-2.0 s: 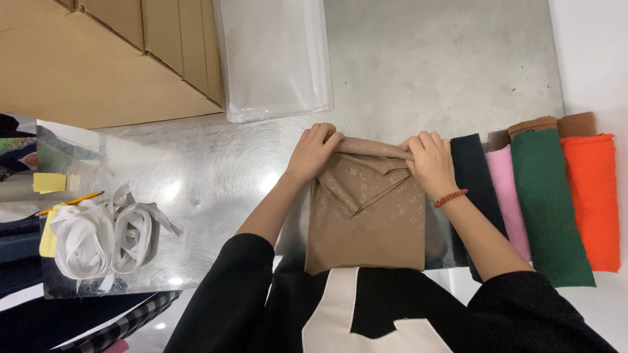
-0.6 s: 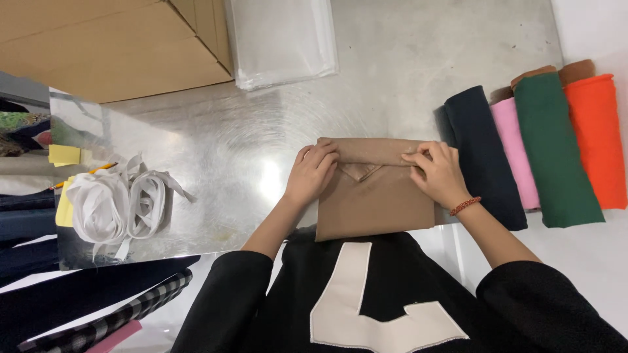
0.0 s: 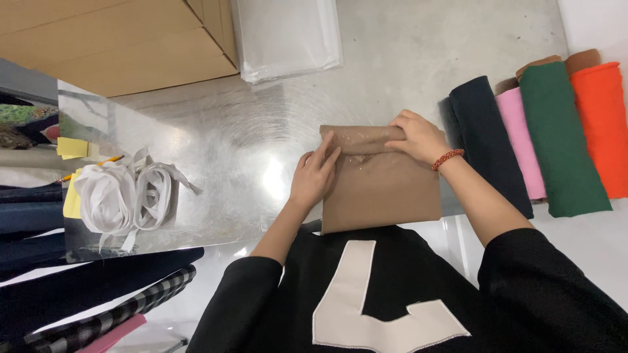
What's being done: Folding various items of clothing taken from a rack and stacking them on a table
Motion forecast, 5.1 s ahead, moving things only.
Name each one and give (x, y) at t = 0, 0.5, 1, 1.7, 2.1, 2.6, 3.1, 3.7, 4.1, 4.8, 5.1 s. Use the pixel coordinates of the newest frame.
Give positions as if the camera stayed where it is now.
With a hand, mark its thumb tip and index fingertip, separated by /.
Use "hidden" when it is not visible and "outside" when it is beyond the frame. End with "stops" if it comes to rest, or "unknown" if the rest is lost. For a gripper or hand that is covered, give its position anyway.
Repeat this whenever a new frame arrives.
light brown shirt: (379, 175) (379, 179) (377, 172) (371, 168) (369, 167) (354, 172) (343, 179) (349, 171) (361, 154) (363, 171) (358, 175)
left hand: (332, 164)/(338, 149) (340, 168)/(350, 160) (335, 165)/(346, 150) (334, 159)/(337, 140) (351, 163)/(335, 143) (317, 149)/(312, 150) (322, 146)/(313, 158) (314, 152)/(299, 144) (329, 135)/(314, 115) (338, 179)/(331, 156) (328, 179)/(306, 142)
right hand: (383, 147)/(390, 132) (390, 166)/(395, 156) (387, 143)/(395, 128) (374, 142)/(375, 132) (369, 144)/(384, 129) (367, 168)/(374, 158) (357, 199)/(352, 185) (375, 180)/(380, 157) (390, 164)/(383, 137) (391, 185)/(402, 162) (394, 197)/(402, 171)

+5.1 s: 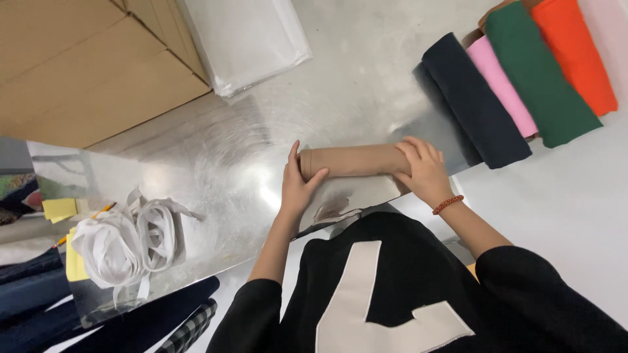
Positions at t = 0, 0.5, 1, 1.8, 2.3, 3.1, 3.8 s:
light brown shirt: (355, 161) (391, 138) (504, 85) (506, 91) (506, 91) hidden hidden
left hand: (328, 172)/(297, 142) (360, 139)/(344, 109) (481, 52)/(468, 26) (304, 175)/(288, 163) (279, 211)/(260, 199) (199, 349)/(200, 350) outside
right hand: (395, 173)/(396, 146) (423, 163)/(437, 140) (519, 131)/(548, 108) (363, 153)/(363, 131) (278, 210)/(262, 200) (189, 346)/outside outside

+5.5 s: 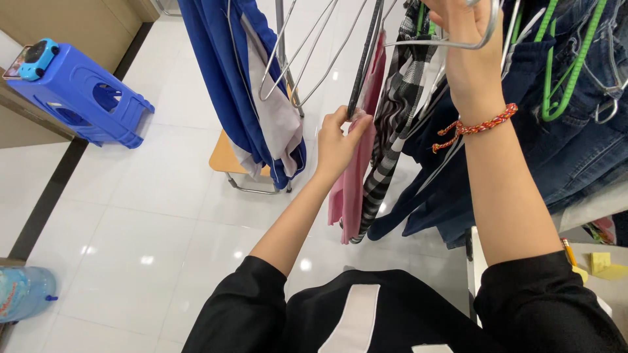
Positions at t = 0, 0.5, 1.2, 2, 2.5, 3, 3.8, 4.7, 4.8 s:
pink long-sleeved top with lace trim: (355, 162) (353, 156) (345, 229) outside outside outside outside outside outside
left hand: (367, 117)/(352, 127) (360, 119)/(351, 125) (358, 183)/(346, 178) outside/(454, 351) outside outside outside outside outside

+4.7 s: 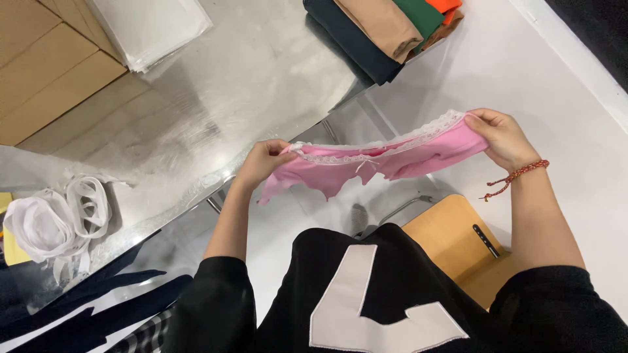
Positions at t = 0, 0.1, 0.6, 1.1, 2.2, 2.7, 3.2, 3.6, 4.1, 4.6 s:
pink long-sleeved top with lace trim: (368, 165) (369, 162) (362, 169) (358, 178) (371, 175) (388, 147) (413, 143) (458, 130) (506, 113) (456, 125)
left hand: (296, 155)/(294, 158) (298, 146)/(296, 149) (341, 142)/(338, 143) (364, 157)/(366, 146) (365, 148)/(356, 139) (370, 162)/(367, 154) (368, 171)/(363, 160) (366, 176)/(366, 174) (377, 168)/(375, 169) (316, 166)/(317, 164)
right hand: (466, 119)/(461, 119) (458, 122)/(454, 123) (391, 136)/(391, 137) (365, 151)/(368, 149) (369, 125)/(373, 124) (405, 98)/(403, 101) (470, 74)/(454, 88) (586, 45)/(550, 69) outside/(617, 39) (574, 37)/(555, 49)

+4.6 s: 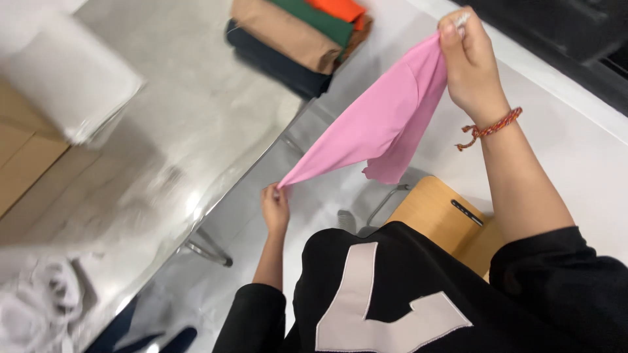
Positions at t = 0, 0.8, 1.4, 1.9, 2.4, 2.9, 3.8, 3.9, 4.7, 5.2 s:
pink long-sleeved top with lace trim: (391, 118) (203, 165) outside (70, 289) (100, 233) (78, 257) (50, 212) (47, 163) outside outside
left hand: (282, 187)/(283, 185) (5, 349)/outside outside outside outside outside outside outside outside outside
right hand: (447, 24)/(440, 36) (245, 35)/(256, 41) (166, 231)/(145, 215) (190, 235)/(179, 226) (219, 253)/(205, 219) (201, 214)/(201, 206) (27, 73)/(31, 59) outside unknown

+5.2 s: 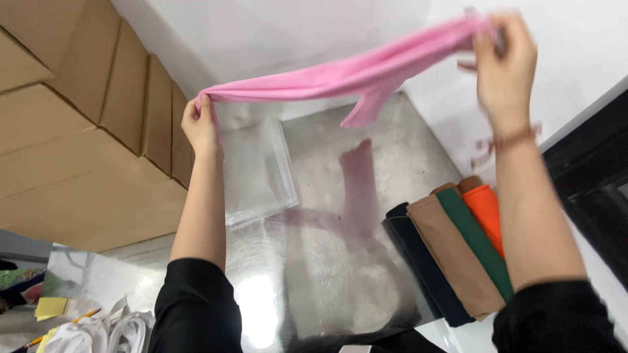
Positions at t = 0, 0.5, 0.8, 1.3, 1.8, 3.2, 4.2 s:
pink long-sleeved top with lace trim: (373, 75) (355, 252) (350, 266) (336, 279) (328, 280) (332, 284) (334, 286)
left hand: (205, 97)/(210, 99) (247, 203)/(246, 204) (230, 257)/(230, 256) (185, 303)/(181, 295) (178, 296)/(179, 294) (234, 296)/(238, 293) (259, 251)/(261, 241)
right hand: (474, 31)/(475, 31) (389, 308)/(389, 303) (379, 328)/(379, 324) (395, 330)/(383, 321) (304, 313)/(296, 300) (352, 338)/(354, 335) (344, 286)/(344, 278)

